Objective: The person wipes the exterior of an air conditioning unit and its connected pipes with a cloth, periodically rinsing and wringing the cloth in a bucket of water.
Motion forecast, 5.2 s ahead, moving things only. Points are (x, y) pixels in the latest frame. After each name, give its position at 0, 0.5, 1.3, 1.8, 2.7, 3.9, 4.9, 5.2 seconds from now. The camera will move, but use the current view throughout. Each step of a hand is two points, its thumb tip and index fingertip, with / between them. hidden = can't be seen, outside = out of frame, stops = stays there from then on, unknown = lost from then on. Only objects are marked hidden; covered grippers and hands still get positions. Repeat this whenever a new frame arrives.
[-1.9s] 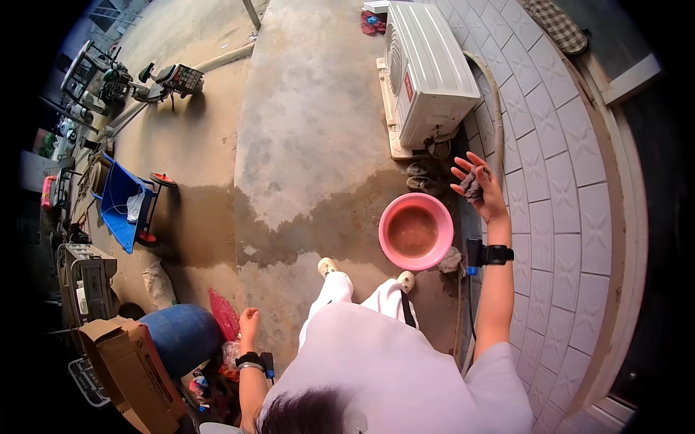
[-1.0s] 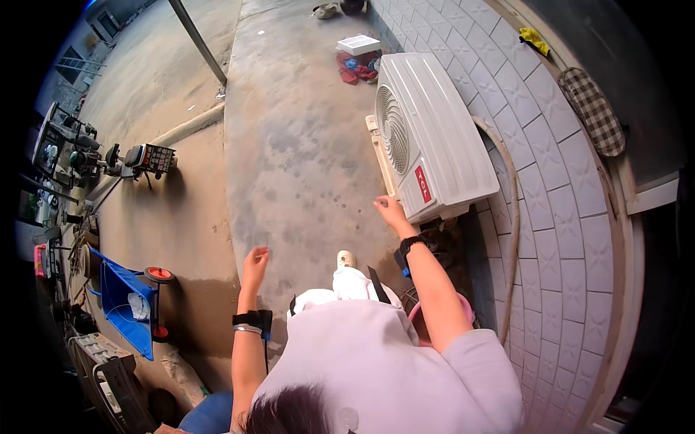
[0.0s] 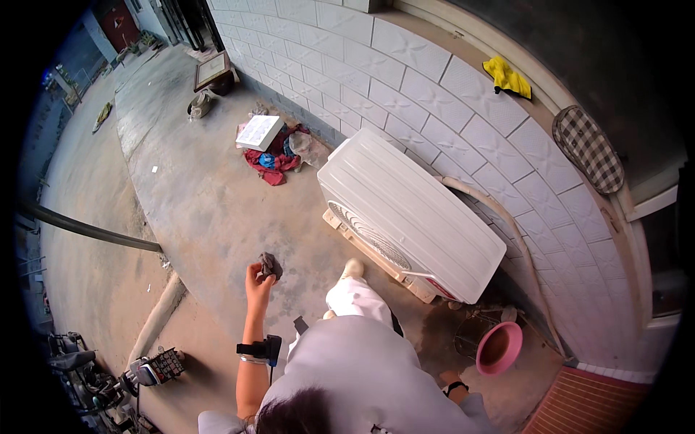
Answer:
small gray cloth: (269, 266) (343, 175) (386, 148) (387, 140) (387, 138) (390, 164) (423, 174) (430, 189)
left hand: (272, 276)/(263, 264) (343, 184)/(337, 172) (346, 171)/(342, 158) (347, 174)/(340, 160) (347, 173)/(339, 159) (374, 173)/(383, 156) (422, 164)/(417, 167) (428, 178)/(423, 182)
right hand: (438, 377)/(440, 379) (382, 186)/(380, 192) (382, 146)/(389, 143) (379, 135)/(385, 145) (381, 134)/(386, 143) (399, 161)/(397, 160) (426, 261)/(433, 262) (440, 204)/(440, 202)

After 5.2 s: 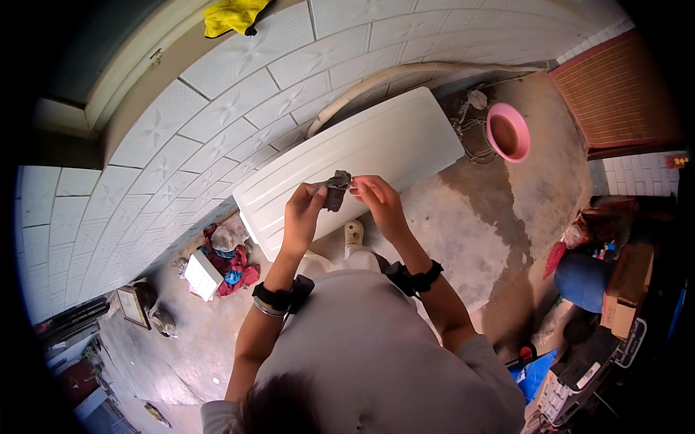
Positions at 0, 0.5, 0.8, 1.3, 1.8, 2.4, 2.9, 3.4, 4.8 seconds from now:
small gray cloth: (337, 190) (321, 199) (305, 207) (320, 229) (403, 209) (483, 136) (449, 103) (357, 98) (329, 111)
left hand: (322, 189)/(325, 194) (305, 203)/(311, 201) (301, 213)/(293, 208) (310, 229)/(309, 229) (392, 218)/(383, 202) (402, 174)/(393, 169) (399, 133)/(395, 134) (355, 104)/(347, 106) (343, 99)/(338, 103)
right hand: (359, 187)/(355, 180) (330, 193)/(327, 181) (315, 206)/(311, 194) (335, 224)/(336, 219) (437, 187)/(416, 188) (489, 132)/(482, 124) (451, 100)/(446, 93) (365, 93)/(351, 89) (344, 112)/(331, 112)

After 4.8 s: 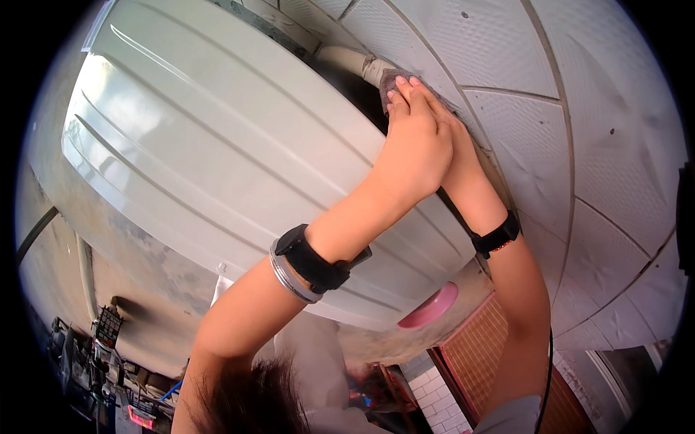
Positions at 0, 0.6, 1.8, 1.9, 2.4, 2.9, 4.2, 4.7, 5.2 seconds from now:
small gray cloth: (400, 87) (399, 84) (481, 160) (474, 152) (478, 151) (503, 190) (505, 189) (508, 197) (511, 208)
left hand: (441, 121)/(424, 104) (441, 105)/(416, 89) (497, 214)/(486, 171) (488, 199)/(472, 156) (483, 195)/(473, 156) (503, 242)/(507, 212) (499, 237)/(504, 204) (504, 234)/(504, 204) (498, 250)/(510, 225)
right hand: (405, 120)/(397, 92) (397, 115)/(394, 90) (467, 187)/(471, 159) (458, 175)/(461, 146) (455, 170)/(464, 147) (490, 212)/(501, 196) (485, 208)/(498, 194) (483, 207)/(499, 194) (491, 225)/(508, 213)

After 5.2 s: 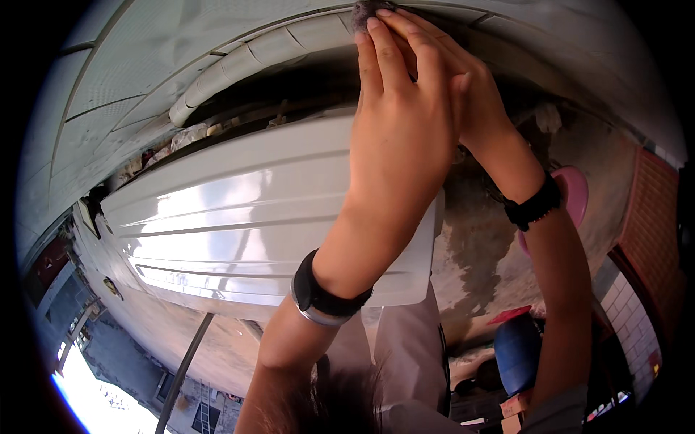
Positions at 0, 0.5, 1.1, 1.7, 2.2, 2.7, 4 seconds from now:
small gray cloth: (369, 13) (441, 19) (446, 20) (498, 40) (483, 27) (508, 56) (525, 155)
left hand: (462, 83)/(410, 28) (514, 94)/(488, 47) (504, 89)/(473, 43) (550, 90)/(524, 53) (534, 72)/(514, 53) (551, 128)/(534, 81) (469, 242)/(479, 214)
right hand: (403, 62)/(391, 20) (457, 80)/(453, 40) (452, 68)/(455, 36) (519, 77)/(509, 50) (469, 66)/(465, 39) (496, 108)/(500, 78) (533, 167)/(530, 143)

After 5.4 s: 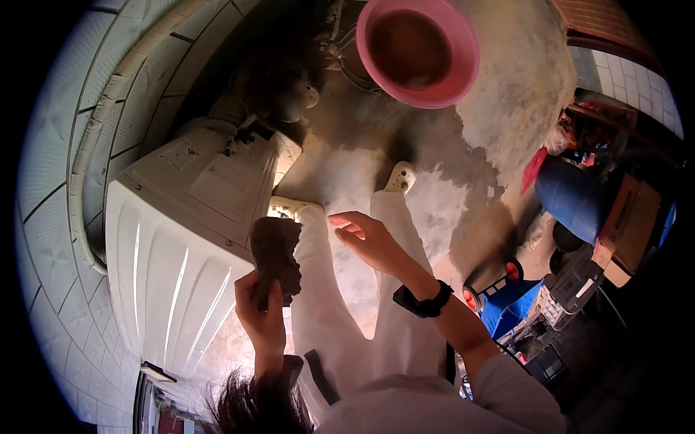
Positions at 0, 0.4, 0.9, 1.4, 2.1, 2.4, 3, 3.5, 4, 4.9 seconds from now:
small gray cloth: (275, 256) (392, 266) (389, 245) (392, 225) (391, 38) (384, 48) (386, 53) (413, 51) (406, 60) (417, 62)
left hand: (273, 284)/(262, 275) (391, 279)/(381, 273) (388, 259)/(379, 258) (390, 235)/(381, 236) (408, 59)/(403, 45) (400, 68)/(394, 54) (402, 72)/(396, 56) (416, 61)/(413, 55) (396, 62)/(390, 61) (412, 61)/(410, 59)
right hand: (338, 231)/(331, 219) (466, 209)/(461, 203) (483, 168)/(477, 161) (521, 97)/(514, 89) (502, 52)/(496, 48) (477, 56)/(471, 52) (435, 54)/(429, 54) (430, 49)/(423, 50) (414, 53)/(410, 50) (422, 50)/(416, 56)

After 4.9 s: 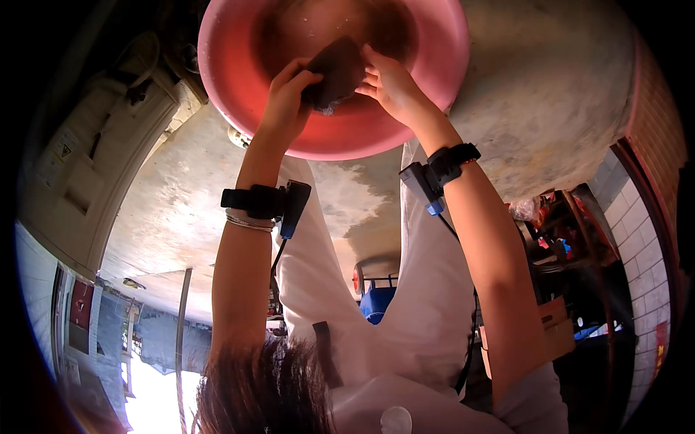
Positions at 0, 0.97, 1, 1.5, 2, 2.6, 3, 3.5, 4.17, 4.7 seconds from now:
small gray cloth: (335, 73) (331, 76) (330, 75) (295, 46) (359, 52) (330, 80) (348, 82) (355, 91) (344, 103) (339, 110)
left hand: (317, 73)/(322, 64) (321, 81)/(328, 66) (319, 81)/(327, 66) (291, 73)/(292, 50) (345, 79)/(357, 61) (314, 67)/(329, 63) (330, 94)/(337, 64) (351, 119)/(350, 86) (396, 132)/(292, 73) (411, 137)/(320, 73)
right hand: (360, 54)/(352, 57) (336, 56)/(332, 49) (334, 55)/(331, 48) (394, 48)/(389, 44) (400, 57)/(394, 51) (348, 82)/(346, 69) (382, 60)/(360, 54) (377, 43)/(329, 40) (312, 76)/(327, 81) (304, 76)/(315, 98)

